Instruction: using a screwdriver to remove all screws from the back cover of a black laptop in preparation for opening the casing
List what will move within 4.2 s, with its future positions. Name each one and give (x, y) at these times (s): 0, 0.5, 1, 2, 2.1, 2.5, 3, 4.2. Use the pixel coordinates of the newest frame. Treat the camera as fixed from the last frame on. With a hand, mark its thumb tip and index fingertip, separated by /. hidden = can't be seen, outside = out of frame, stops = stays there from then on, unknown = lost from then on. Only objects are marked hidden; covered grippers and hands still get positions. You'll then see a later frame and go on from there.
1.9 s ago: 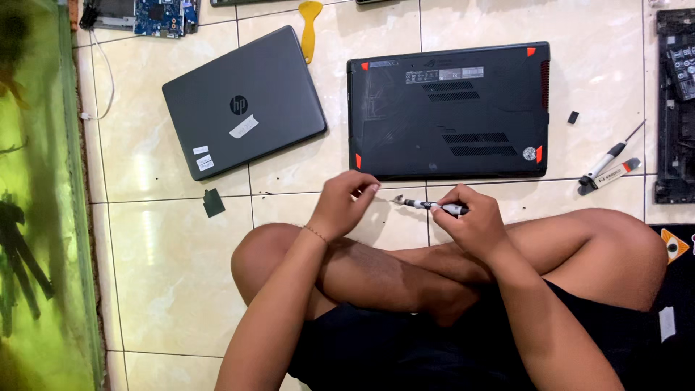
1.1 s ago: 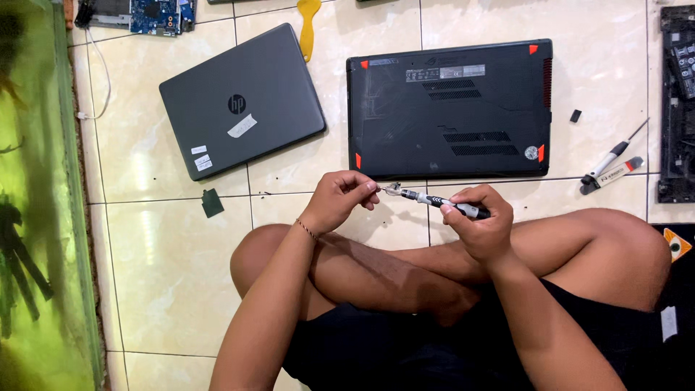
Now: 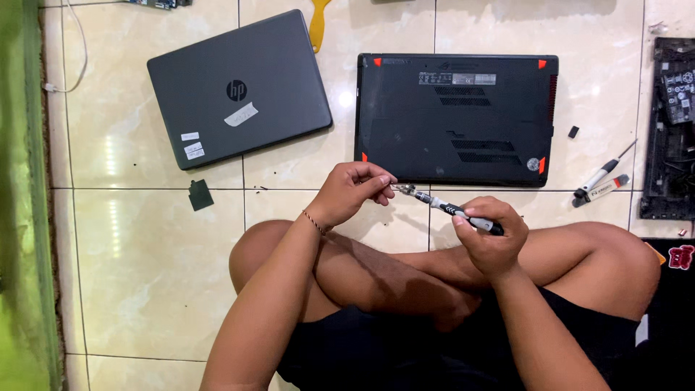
black and white precision screwdriver: (446, 207) (449, 208) (442, 193) (387, 170) (384, 169) (367, 171) (361, 167) (364, 173)
left hand: (387, 180)/(393, 180) (388, 185)/(394, 187) (370, 169)/(376, 168) (349, 191)/(357, 186) (350, 193)/(355, 191) (347, 191)/(349, 183) (374, 178)/(363, 133) (355, 202)/(349, 153)
right hand: (453, 214)/(469, 213) (457, 215)/(471, 214) (448, 196)/(462, 187) (392, 171)/(396, 165) (389, 172)/(392, 165) (368, 172)/(387, 169) (366, 164)/(382, 154) (376, 175)/(376, 169)

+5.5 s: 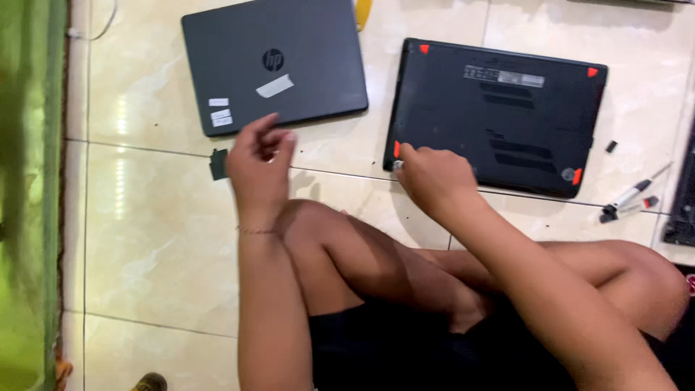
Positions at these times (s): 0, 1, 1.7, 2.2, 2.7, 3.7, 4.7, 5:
black and white precision screwdriver: (402, 166) (464, 210) (543, 256) (549, 256) (550, 257) (639, 203) (623, 200) (626, 196)
left hand: (290, 139)/(277, 116) (281, 160)/(282, 158) (476, 235)/(479, 226) (477, 235)/(479, 227) (476, 235)/(477, 227) (480, 224)/(493, 184) (474, 227)/(475, 191) (474, 227)/(475, 191)
right hand: (407, 176)/(410, 159) (467, 216)/(479, 202) (552, 257)/(569, 259) (560, 258)/(577, 261) (559, 259)/(577, 263) (639, 202)/(658, 202) (626, 200)/(640, 198) (628, 201)/(643, 191)

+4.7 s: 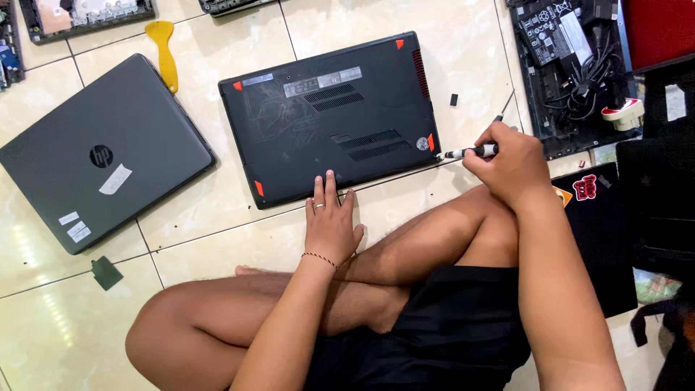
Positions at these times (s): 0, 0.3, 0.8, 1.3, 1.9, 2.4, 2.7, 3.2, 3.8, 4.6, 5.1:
black and white precision screwdriver: (468, 153) (463, 152) (458, 151) (453, 147) (456, 145) (457, 143) (458, 143) (457, 146) (456, 151) (459, 155) (494, 77)
left hand: (361, 229)/(350, 195) (362, 229)/(350, 194) (380, 206)/(366, 166) (448, 155)/(443, 93) (456, 154)/(461, 92) (454, 145)/(461, 92) (450, 146)/(464, 94) (460, 156)/(463, 88) (392, 191)/(394, 140) (390, 196)/(388, 153) (290, 187)/(257, 159)
right hand: (470, 152)/(479, 146) (464, 156)/(475, 140) (456, 153)/(472, 139) (453, 145)/(461, 125) (457, 136)/(471, 129) (459, 135)/(480, 130) (460, 138)/(479, 134) (469, 131)/(481, 132) (457, 154)/(465, 139) (460, 157)/(468, 145) (502, 79)/(505, 81)

